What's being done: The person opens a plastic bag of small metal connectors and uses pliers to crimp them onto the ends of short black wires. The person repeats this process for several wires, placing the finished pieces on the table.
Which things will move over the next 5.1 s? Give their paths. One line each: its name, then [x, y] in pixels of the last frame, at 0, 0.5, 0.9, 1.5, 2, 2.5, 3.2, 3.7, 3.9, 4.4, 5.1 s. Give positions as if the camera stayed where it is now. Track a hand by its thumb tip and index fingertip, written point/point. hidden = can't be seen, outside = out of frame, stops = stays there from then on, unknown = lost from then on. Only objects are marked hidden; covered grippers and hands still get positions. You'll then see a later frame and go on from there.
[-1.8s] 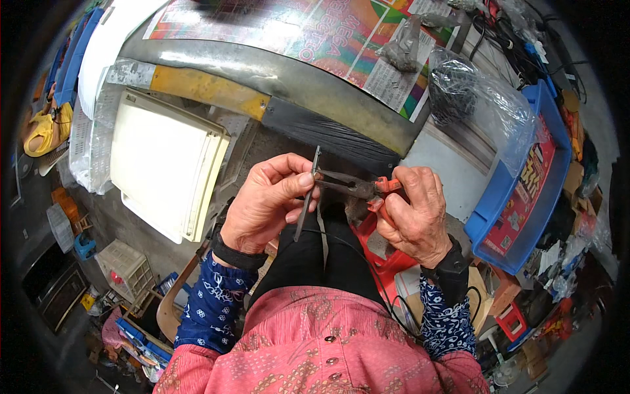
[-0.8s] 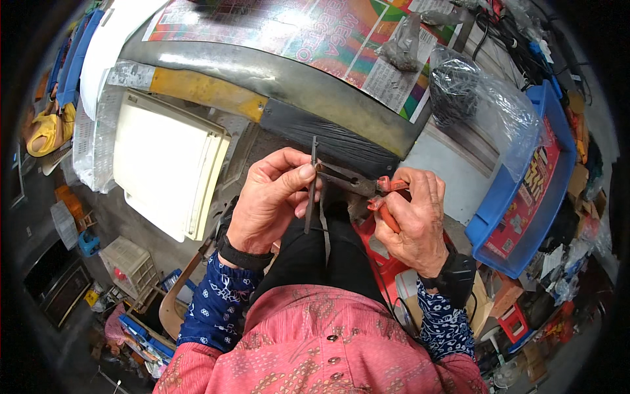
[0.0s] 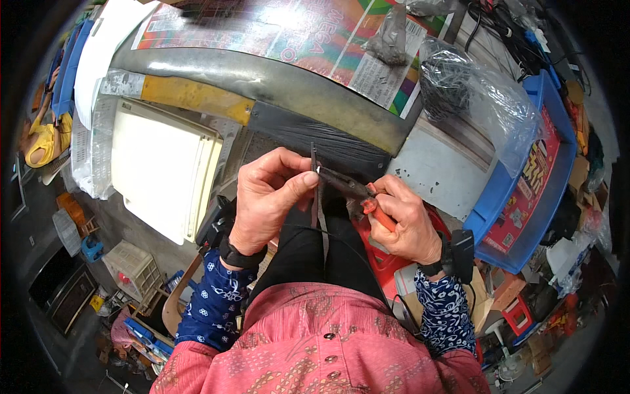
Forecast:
red-handled pliers: [360, 194] [366, 182] [367, 183] [363, 193] [365, 188] [372, 141] [355, 141] [419, 147] [428, 152] [448, 154] [448, 154]
thin dark metal strip: [315, 183] [313, 178] [314, 184] [317, 193] [321, 175] [332, 135] [332, 122] [331, 114] [329, 97] [327, 52] [309, 45]
left hand: [315, 176]/[310, 169] [310, 160]/[314, 158] [313, 166]/[316, 163] [319, 177]/[318, 174] [319, 168]/[320, 158] [329, 135]/[331, 129] [327, 134]/[328, 129] [322, 122]/[326, 111] [319, 108]/[321, 97] [317, 58]/[320, 50] outside
right hand: [375, 217]/[379, 211] [381, 209]/[386, 201] [388, 208]/[393, 198] [381, 218]/[383, 211] [379, 216]/[384, 205] [385, 168]/[395, 155] [378, 165]/[393, 169] [419, 168]/[429, 159] [425, 172]/[438, 163] [405, 146]/[417, 133] [415, 51]/[427, 44]

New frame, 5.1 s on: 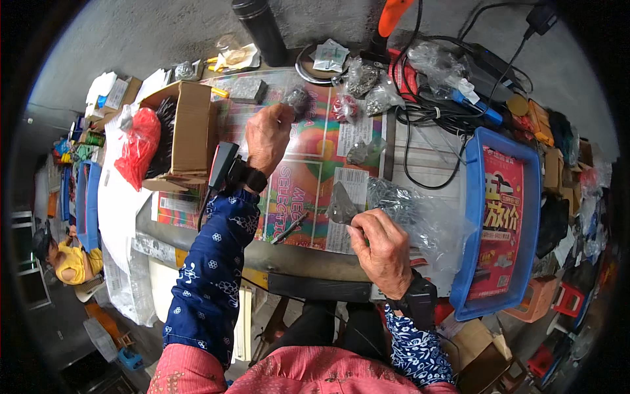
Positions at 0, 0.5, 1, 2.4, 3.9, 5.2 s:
thin dark metal strip: [289, 229] [289, 229] [289, 229] [289, 229] [289, 229] [308, 235]
left hand: [290, 115]/[287, 110] [286, 79]/[283, 80] [294, 76]/[295, 74] [305, 68]/[305, 62] [308, 107]/[313, 112] [307, 237]/[303, 230]
right hand: [353, 228]/[358, 224] [431, 186]/[438, 181] [348, 79]/[350, 75] [335, 73]/[336, 73] [319, 110]/[312, 98] [345, 238]/[343, 230]

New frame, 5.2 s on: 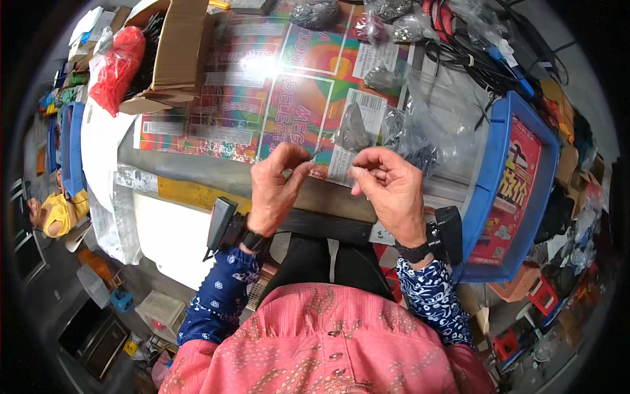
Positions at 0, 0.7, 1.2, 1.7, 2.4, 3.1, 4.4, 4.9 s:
thin dark metal strip: [309, 161] [352, 196] [356, 194] [361, 180] [363, 170] [364, 174] [365, 179] [363, 179]
left hand: [308, 163]/[304, 155] [344, 202]/[346, 189] [347, 202]/[348, 189] [350, 189]/[355, 178] [349, 178]/[356, 169] [349, 181]/[357, 173] [359, 193]/[358, 176] [355, 191]/[360, 177]
right hand: [354, 169]/[353, 160] [377, 176]/[372, 171] [380, 174]/[373, 168] [383, 163]/[376, 158] [385, 152]/[376, 149] [380, 157]/[374, 155] [380, 163]/[373, 162] [376, 163]/[371, 161]

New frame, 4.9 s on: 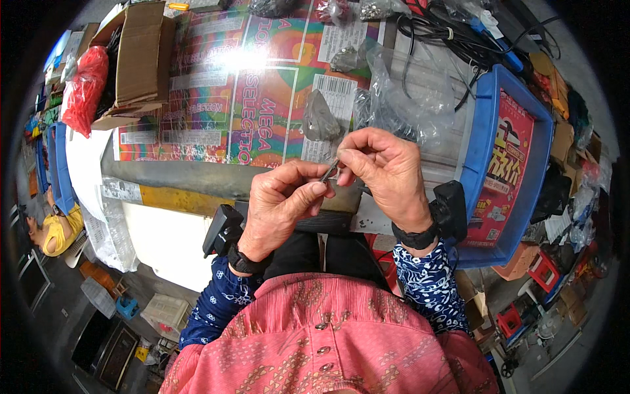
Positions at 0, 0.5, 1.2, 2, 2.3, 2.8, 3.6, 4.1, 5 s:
thin dark metal strip: [327, 173] [322, 171] [312, 182] [269, 141] [272, 142] [274, 145] hidden hidden hidden
left hand: [322, 185]/[328, 169] [315, 182]/[321, 167] [309, 189]/[313, 176] [267, 150]/[264, 141] [272, 148]/[270, 141] [275, 154]/[271, 144] [277, 137]/[278, 126] [302, 117]/[301, 118] [304, 117]/[303, 118]
right hand: [342, 154]/[337, 151] [343, 152]/[337, 149] [322, 167]/[321, 164] [316, 130]/[313, 98] [332, 154]/[330, 144] [335, 162]/[331, 146] [328, 158]/[328, 156] [324, 139]/[325, 133] [325, 124]/[329, 120]

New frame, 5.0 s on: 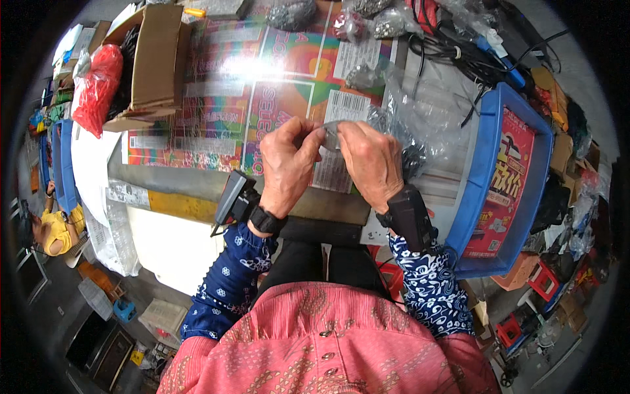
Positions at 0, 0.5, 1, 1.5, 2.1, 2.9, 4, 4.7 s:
small pointed plastic bag of gray metal parts: [333, 138] [323, 114] [341, 70] outside hidden hidden hidden hidden
small clear plastic bag of metal connectors: [362, 77] [362, 77] [362, 77] [362, 77] [362, 77] [362, 77] [354, 105] [347, 106]
left hand: [321, 132]/[319, 133] [309, 104]/[309, 108] [290, 86]/[296, 91] [279, 122]/[281, 125] [273, 131]/[274, 132] [329, 100]/[329, 100] [345, 101]/[343, 98] [337, 104]/[337, 105]
right hand: [340, 139]/[344, 135] [334, 132]/[335, 120] [353, 55]/[352, 50] outside outside [390, 69]/[399, 59] [367, 91]/[361, 80] [357, 108]/[355, 98]

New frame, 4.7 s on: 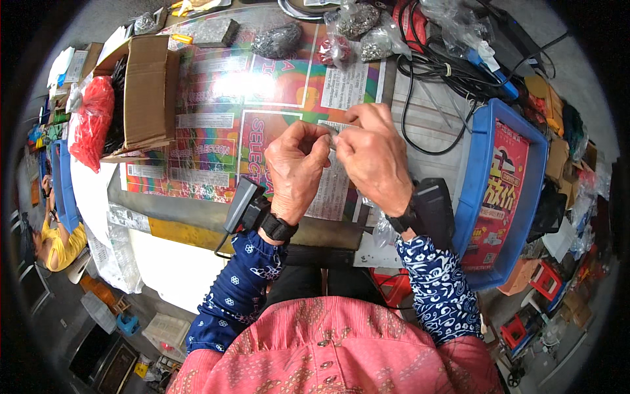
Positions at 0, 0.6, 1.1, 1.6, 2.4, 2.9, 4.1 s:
small clear plastic bag of metal connectors: [334, 139] [338, 137] [326, 132] [322, 134] [330, 145] [337, 142] [310, 127]
left hand: [324, 137]/[324, 137] [328, 137]/[327, 137] [314, 141]/[316, 140] [304, 152]/[305, 148] [316, 142]/[317, 135] [316, 138]/[319, 132] [263, 177]/[264, 169]
right hand: [344, 141]/[341, 131] [346, 145]/[347, 141] [331, 137]/[333, 136] [332, 138]/[332, 136] [327, 147]/[332, 139] [335, 145]/[335, 135] [329, 174]/[328, 172]

